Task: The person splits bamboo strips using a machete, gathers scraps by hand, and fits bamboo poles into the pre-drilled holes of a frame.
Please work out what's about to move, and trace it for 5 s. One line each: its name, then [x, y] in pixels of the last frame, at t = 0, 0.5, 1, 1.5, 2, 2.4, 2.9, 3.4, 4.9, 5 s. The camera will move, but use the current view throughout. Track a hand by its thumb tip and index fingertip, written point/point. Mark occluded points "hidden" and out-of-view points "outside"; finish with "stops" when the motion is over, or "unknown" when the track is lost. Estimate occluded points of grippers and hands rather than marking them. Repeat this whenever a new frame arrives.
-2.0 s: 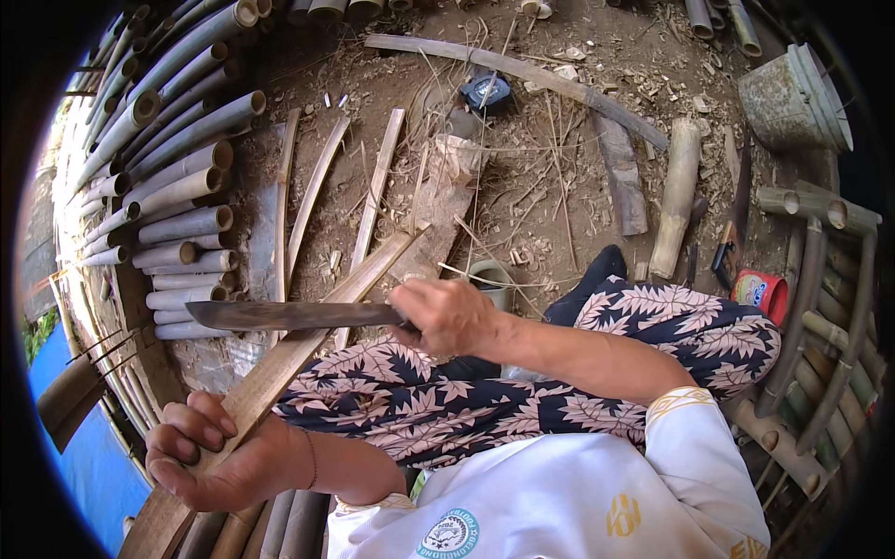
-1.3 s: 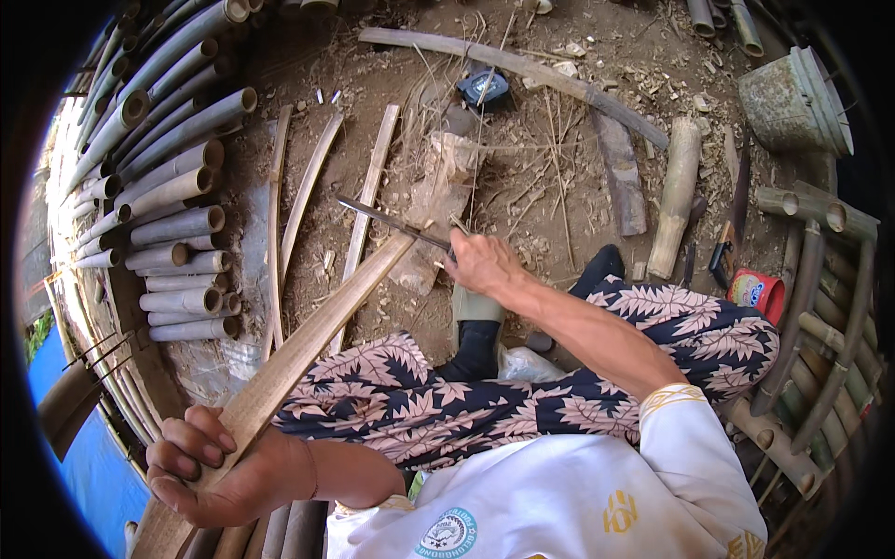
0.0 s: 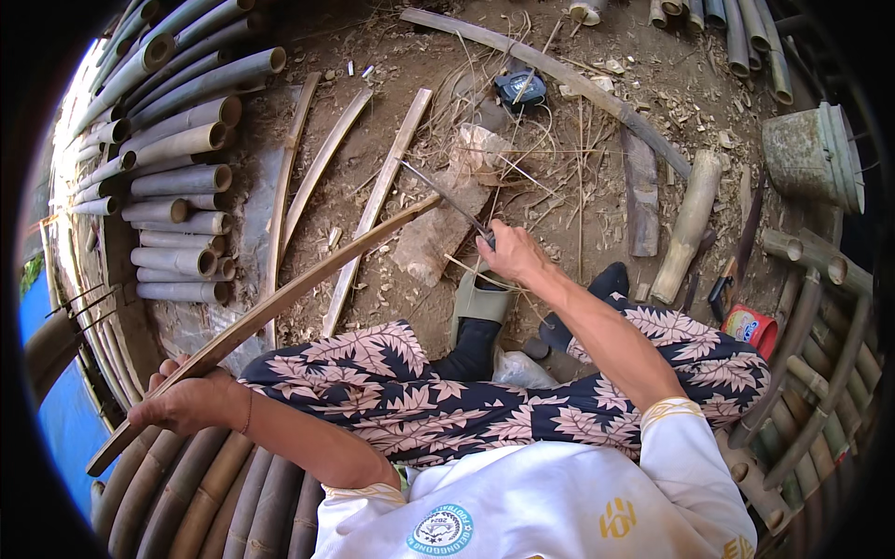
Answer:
machete with wooden handle: [459, 208] [453, 165] [556, 164] [588, 171] [606, 292] [480, 273] [297, 388] [438, 234] [411, 247] [470, 220]
flat tan bamboo strip: [280, 303] [285, 294] [310, 175] [535, 144] [181, 395] [260, 465] [302, 444] [299, 366] [302, 375] [296, 365]
left hand: [132, 427]/[158, 381] [152, 449]/[150, 390] [173, 316]/[184, 317] [488, 193]/[473, 111] unknown
right hand: [476, 238]/[492, 235] [475, 230]/[491, 221] [538, 175]/[522, 158] [574, 170]/[526, 139] [591, 295]/[592, 297] [532, 356]/[535, 319] [417, 403]/[432, 384] [465, 266]/[479, 266] [458, 278]/[470, 275] [498, 248]/[508, 244]

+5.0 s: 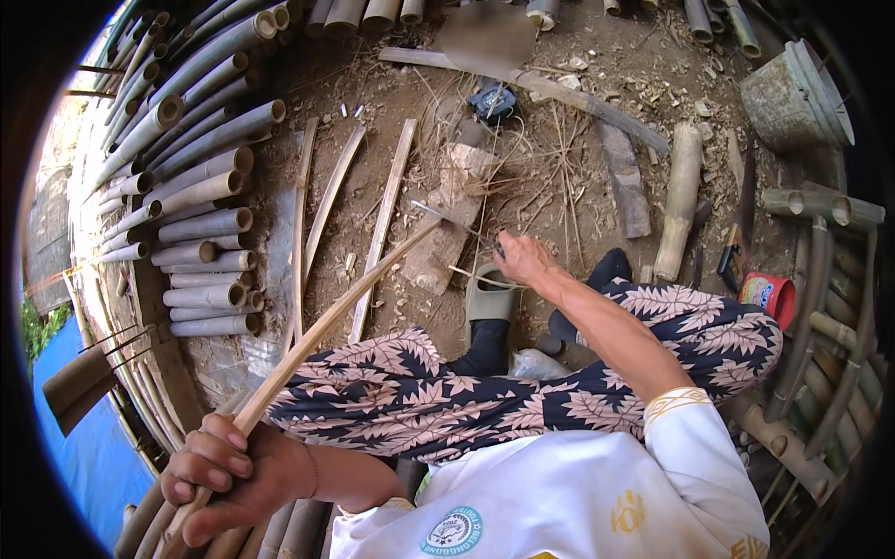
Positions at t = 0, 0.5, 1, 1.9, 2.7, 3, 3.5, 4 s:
machete with wooden handle: [467, 231] [311, 351] [446, 236] [441, 247] [451, 224] [455, 204] [461, 209] [535, 203]
flat tan bamboo strip: [308, 342] [291, 348] [287, 338] [317, 340] [293, 317] [284, 320] [230, 341] [346, 234]
left hand: [194, 543]/[184, 482] [172, 470]/[153, 443] [155, 428]/[130, 409] [166, 461]/[204, 457] [191, 359]/[206, 358] [189, 395]/[200, 357] [145, 388]/[167, 356] [369, 249]/[337, 223]
right hand: [496, 252]/[505, 248] [396, 364]/[405, 347] [478, 260]/[490, 257] [481, 270]/[491, 266] [470, 245]/[483, 237] [478, 242]/[494, 238] [491, 243]/[505, 237] [564, 254]/[572, 245]

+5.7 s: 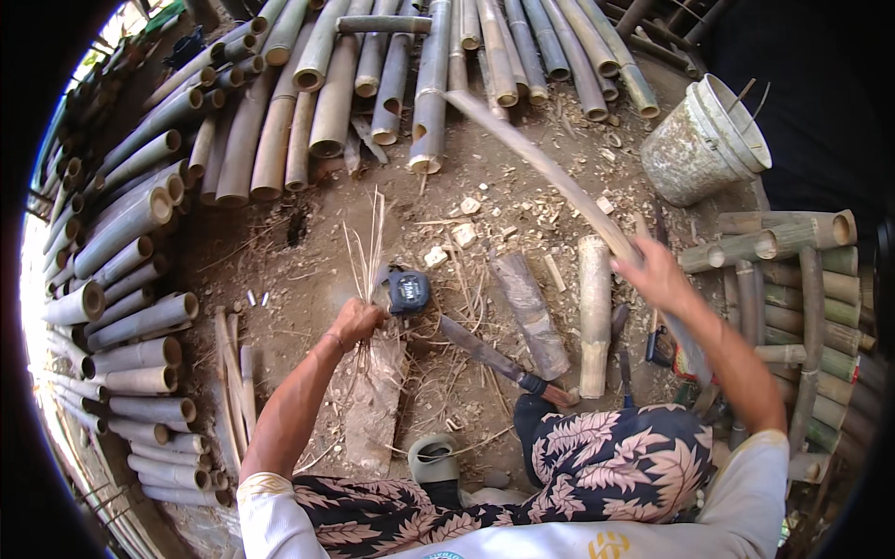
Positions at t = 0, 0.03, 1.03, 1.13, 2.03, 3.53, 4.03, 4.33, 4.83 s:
machete with wooden handle: [503, 363] [503, 363] [503, 363] [503, 363] [539, 314] [560, 284] stops
pale wooden chopping block: [373, 402] [373, 402] [370, 396] [369, 397] [294, 396] stops
bunch of thin bamboo shavings: [368, 286] [352, 285] [374, 341] [377, 344] [364, 341] [379, 402] [382, 403] [373, 398] [637, 171]
left hand: [376, 318]/[377, 319] [371, 316]/[373, 317] [423, 388]/[371, 368] [406, 391]/[365, 371] [391, 364]/[379, 366] [361, 415]/[368, 419] [373, 424]/[348, 415] [360, 431]/[356, 415] [385, 415]/[390, 408]
right hand: [610, 265]/[621, 250] [612, 276]/[623, 263] [445, 376]/[459, 334] [468, 413]/[489, 368] [551, 361]/[574, 326] [419, 353]/[409, 331] [386, 381]/[408, 323] [411, 431]/[391, 395] [665, 203]/[675, 184]

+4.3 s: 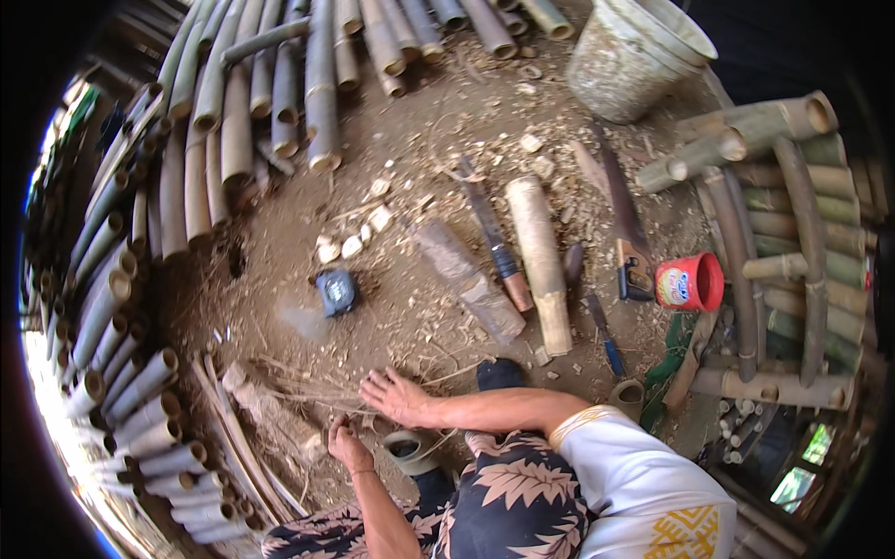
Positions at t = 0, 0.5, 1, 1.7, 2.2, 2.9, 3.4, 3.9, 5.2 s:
machete with wooden handle: [494, 240] [494, 240] [494, 240] [463, 263] [470, 281] stops
gray-brown piece of wood: [468, 281] [468, 281] [468, 280] [392, 344] stops
thick pale wooden club: [540, 264] [540, 264] [540, 264] [540, 264] [549, 256] [477, 326] [478, 322] [483, 333] [460, 325]
bamboo frame with drilled holes: [773, 267] [773, 267] [773, 267] [773, 267] [773, 267] [764, 267] [783, 268] [618, 54] [615, 49]
bamboo frame with drilled holes: [748, 266] [748, 266] [748, 266] [748, 266] [748, 266] [748, 266] [748, 266] [748, 266] [779, 283]
bunch of thin bamboo shavings: [350, 395] [523, 95] [704, 14] [704, 14] hidden hidden hidden hidden hidden
left hand: [347, 430]/[341, 416] [343, 415]/[347, 407] [463, 334]/[465, 292] [401, 374]/[414, 351] [534, 307]/[514, 307] [456, 389]/[430, 361] [465, 382]/[437, 360] [472, 399]/[442, 375] [447, 392]/[424, 364]
right hand: [392, 420]/[363, 390] [559, 121]/[567, 94] [637, 99]/[650, 95] [456, 316]/[470, 294] [510, 324]/[535, 294] [779, 247]/[779, 248] [816, 233]/[813, 235] [602, 4]/[627, 14] [793, 264]/[798, 271]

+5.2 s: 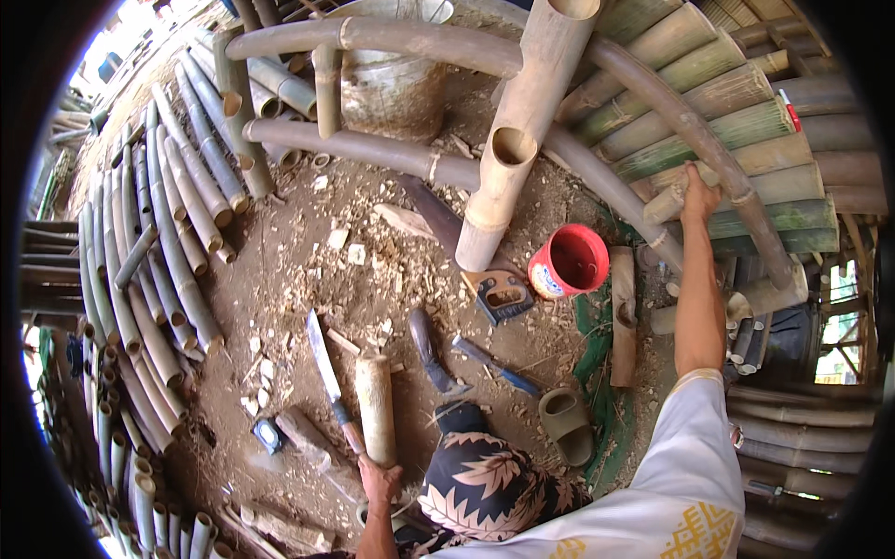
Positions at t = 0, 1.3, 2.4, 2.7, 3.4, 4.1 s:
thick pale wooden club: [376, 414] [399, 402] [379, 428] stops
bamboo frame with drilled holes: [680, 194] [372, 183] [393, 179] [400, 179] [400, 179] [388, 196]
handsaw: [461, 254] [461, 254] [461, 254] [461, 254] [547, 338] [661, 394]
left hand: [397, 468]/[368, 454] [415, 459]/[385, 450] [548, 147]/[527, 113] [503, 76]/[499, 52] [471, 80]/[492, 34] [454, 98]/[439, 71]
right hand: [685, 161]/[699, 162] [321, 142]/[356, 114] [531, 318]/[528, 295] [483, 324]/[485, 299] [535, 386]/[541, 363] [628, 467]/[644, 459]

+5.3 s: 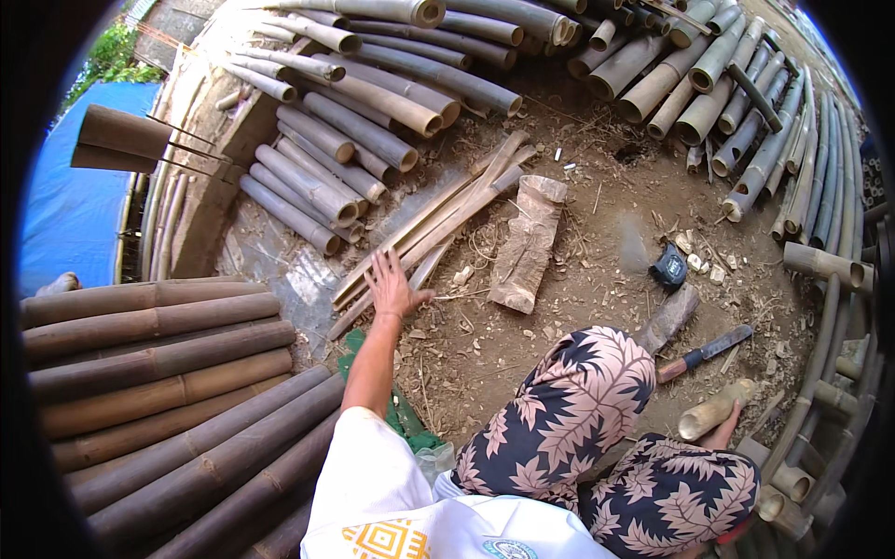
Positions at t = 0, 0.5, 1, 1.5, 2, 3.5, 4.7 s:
flat tan bamboo strip: [436, 238] [441, 201] [397, 260] [285, 500] [676, 221] hidden hidden
bunch of pale bamboo strips: [422, 228] [441, 197] [392, 250] [271, 483] [670, 216] hidden hidden
thick pale wooden club: [717, 409] [723, 417] [688, 497] hidden hidden hidden hidden
left hand: [433, 295]/[388, 247] [415, 251]/[400, 230] [376, 300]/[367, 282] [233, 544]/[220, 535] [594, 481]/[487, 465] unknown
right hand: [738, 398]/[719, 394] [713, 431]/[696, 436] [653, 526]/[662, 521] unknown

